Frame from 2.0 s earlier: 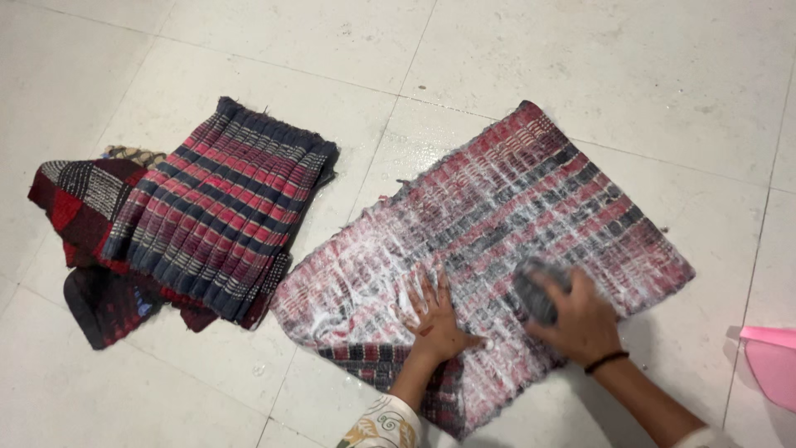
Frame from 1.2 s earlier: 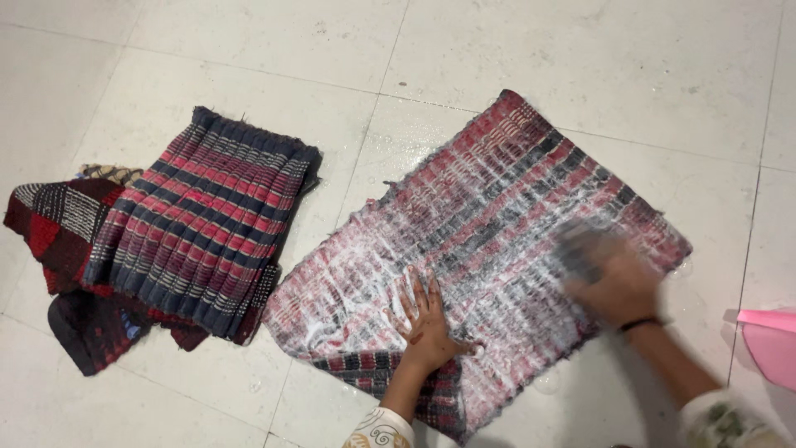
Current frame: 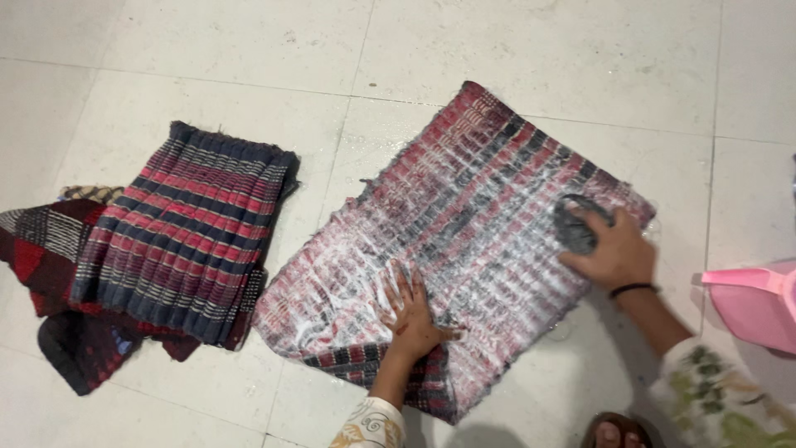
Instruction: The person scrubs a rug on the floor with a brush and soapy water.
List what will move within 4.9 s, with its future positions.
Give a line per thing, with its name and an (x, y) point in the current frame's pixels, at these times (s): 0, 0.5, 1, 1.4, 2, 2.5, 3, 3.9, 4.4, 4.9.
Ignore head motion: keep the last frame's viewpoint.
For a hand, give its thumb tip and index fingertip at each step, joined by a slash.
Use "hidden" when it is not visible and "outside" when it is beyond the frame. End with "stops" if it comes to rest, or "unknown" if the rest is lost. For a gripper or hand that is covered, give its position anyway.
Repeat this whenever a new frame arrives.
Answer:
dark oval scrub brush: (583, 228) (618, 211) (628, 197) (510, 287) (506, 232) (474, 225) (441, 252) (455, 225) (479, 207) (402, 179)
left hand: (464, 338)/(410, 265) (454, 350)/(412, 269) (457, 350)/(418, 271) (454, 349)/(416, 271) (459, 350)/(400, 274) (451, 347)/(391, 278) (453, 348)/(389, 277) (455, 349)/(397, 270) (482, 249)/(505, 195) (431, 187)/(413, 151)
right hand: (558, 263)/(579, 217) (576, 245)/(605, 205) (597, 234)/(627, 201) (517, 320)/(511, 279) (493, 260)/(502, 232) (468, 261)/(475, 208) (448, 283)/(440, 250) (462, 263)/(469, 199) (489, 264)/(518, 220) (489, 261)/(514, 214)

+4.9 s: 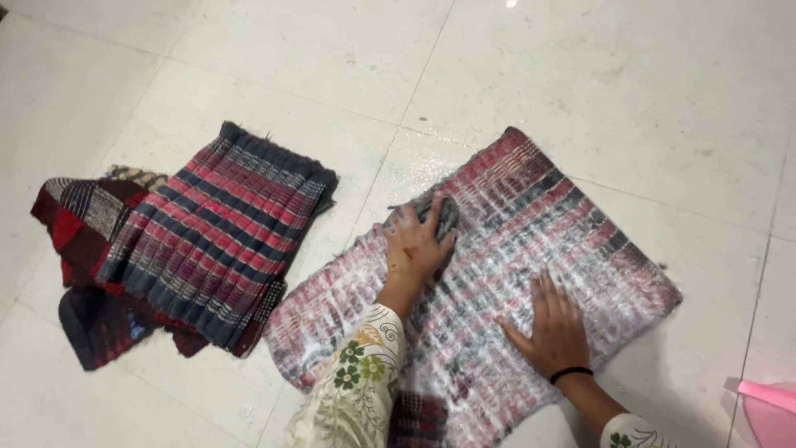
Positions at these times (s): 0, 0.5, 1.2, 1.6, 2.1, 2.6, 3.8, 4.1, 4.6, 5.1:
dark oval scrub brush: (433, 225) (372, 216) (477, 275) (487, 257) (484, 216) (477, 189) (605, 194) (536, 116) (523, 131) (597, 223)
left hand: (461, 239)/(449, 199) (398, 217)/(378, 182) (488, 296)/(506, 265) (499, 285)/(504, 254) (491, 238)/(499, 207) (485, 205)/(486, 172) (604, 225)/(605, 185) (515, 161)/(537, 109) (523, 162)/(512, 139) (593, 266)/(608, 234)
right hand: (506, 325)/(541, 281) (507, 322)/(540, 280) (506, 324)/(539, 279) (508, 324)/(540, 280) (505, 324)/(538, 280) (504, 322)/(539, 278) (557, 272)/(603, 235) (559, 275)/(601, 242) (557, 273)/(610, 243) (567, 278)/(640, 241)

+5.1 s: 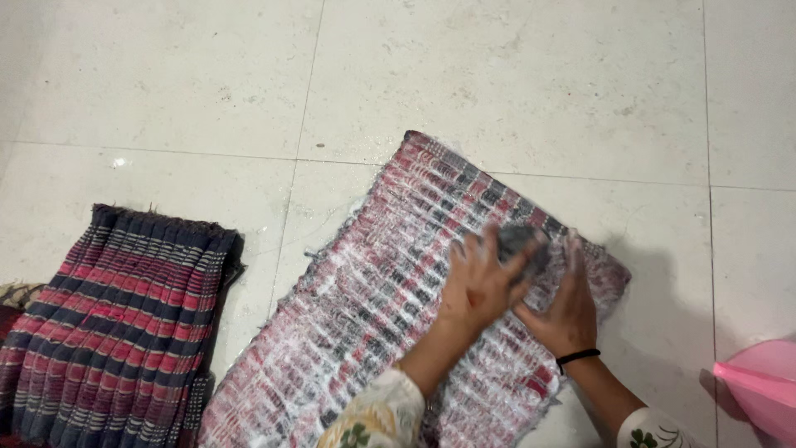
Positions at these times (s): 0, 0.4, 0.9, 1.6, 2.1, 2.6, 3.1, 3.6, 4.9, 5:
soapy red and grey striped rug: (420, 317) (420, 317) (420, 317) (426, 345) (391, 359) (406, 384) (388, 410) stops
dark oval scrub brush: (512, 251) (504, 288) (503, 346) (503, 346) (503, 346) (497, 389) (478, 393) (548, 345) outside outside
left hand: (530, 281)/(538, 241) (498, 339)/(519, 295) outside/(295, 421) outside (152, 420)/(149, 374) (321, 446)/(300, 417) outside/(349, 403) outside/(375, 401) outside/(360, 397) outside/(359, 401)
right hand: (510, 295)/(572, 238) (508, 304)/(553, 248) (517, 303)/(540, 257) (563, 273)/(585, 246) (589, 341)/(608, 320) (475, 388)/(460, 329) (474, 393)/(476, 325) (535, 341)/(562, 294) outside/(465, 434) outside

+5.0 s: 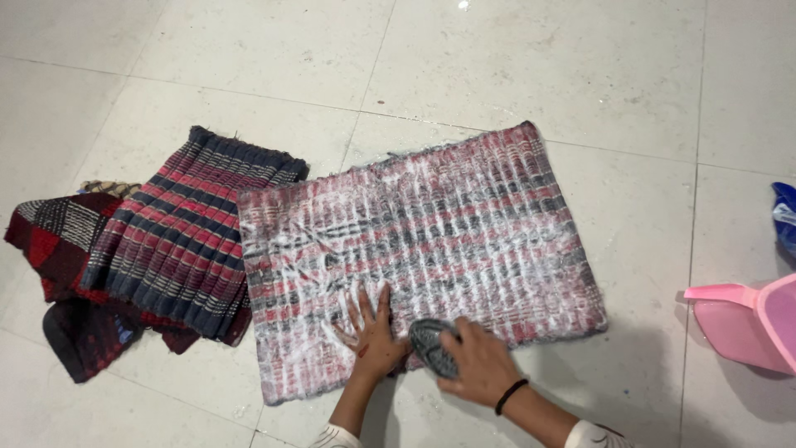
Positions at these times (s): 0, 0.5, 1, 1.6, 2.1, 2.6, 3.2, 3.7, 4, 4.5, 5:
soapy red and grey striped rug: (415, 263) (415, 263) (415, 263) (408, 263) (393, 268) (389, 266) stops
dark oval scrub brush: (440, 348) (563, 275) (574, 284) (550, 328) (505, 284) (504, 222) (496, 239) (477, 250) (464, 295) (453, 325) (454, 330)
left hand: (418, 344)/(383, 286) (450, 324)/(460, 283) (486, 354)/(496, 302) (430, 330)/(440, 321) (445, 359)/(424, 322) (456, 367)/(428, 323) (454, 370)/(425, 325) (416, 337)/(412, 335) (407, 335)/(411, 331) (415, 330)/(413, 326) (416, 337)/(413, 330)
right hand: (446, 378)/(453, 337) (545, 300)/(579, 275) (550, 300)/(577, 278) (529, 321)/(545, 305) (496, 305)/(516, 280) (497, 261)/(524, 219) (495, 273)/(511, 246) (475, 286)/(489, 247) (474, 336)/(474, 288) (465, 366)/(465, 315) (464, 367)/(466, 315)

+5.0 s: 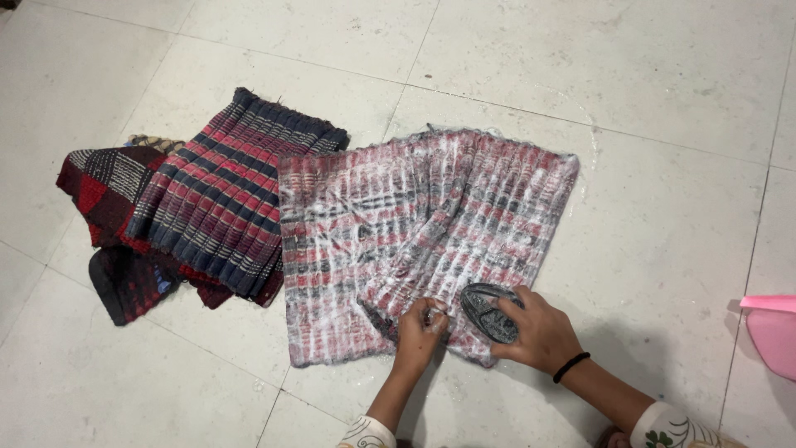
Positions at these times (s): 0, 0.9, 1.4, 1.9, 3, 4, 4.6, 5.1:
dark oval scrub brush: (495, 314) (553, 225) (554, 225) (547, 206) (547, 156) (536, 213) (573, 172) (533, 225)
left hand: (444, 317)/(442, 310) (455, 327)/(450, 303) (457, 343)/(445, 308) (446, 351)/(467, 331) (446, 353)/(469, 336) (445, 351)/(466, 335) (446, 352)/(464, 340) (450, 341)/(441, 316)
right hand: (491, 352)/(499, 301) (542, 262)/(556, 227) (550, 261)/(559, 223) (541, 243)/(550, 199) (532, 202)/(548, 158) (529, 252)/(536, 211) (550, 215)/(573, 179) (530, 269)/(538, 230)

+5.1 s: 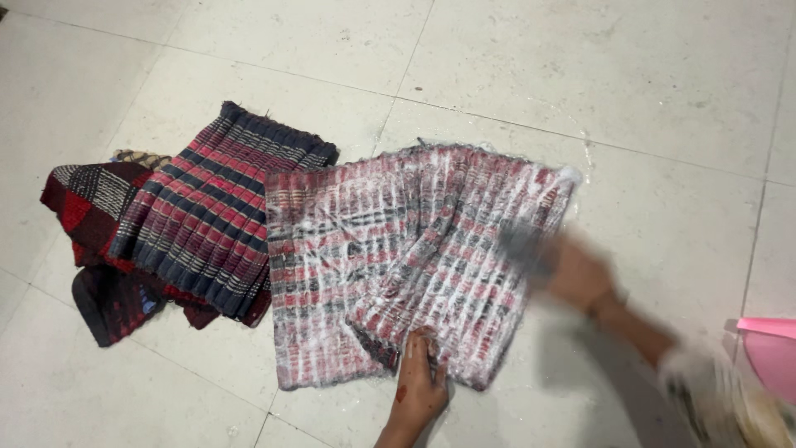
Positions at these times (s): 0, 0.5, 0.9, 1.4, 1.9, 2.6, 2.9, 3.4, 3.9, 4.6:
dark oval scrub brush: (527, 250) (486, 318) (456, 321) (489, 237) (552, 188) (486, 326) (567, 199) (529, 288) (672, 229) (672, 229)
left hand: (441, 365)/(432, 340) (446, 362)/(423, 330) (445, 366)/(419, 332) (443, 366)/(422, 339) (447, 367)/(426, 340) (445, 365)/(422, 340) (446, 367)/(424, 340) (446, 365)/(423, 343) (440, 367)/(425, 346) (284, 317)/(281, 301)
right hand: (523, 294)/(532, 253) (493, 324)/(495, 290) (477, 337)/(467, 287) (487, 274)/(493, 234) (529, 236)/(550, 201) (494, 370)/(490, 314) (547, 244)/(566, 205) (534, 330)/(533, 279) (517, 323)/(542, 296) (543, 284)/(555, 270)

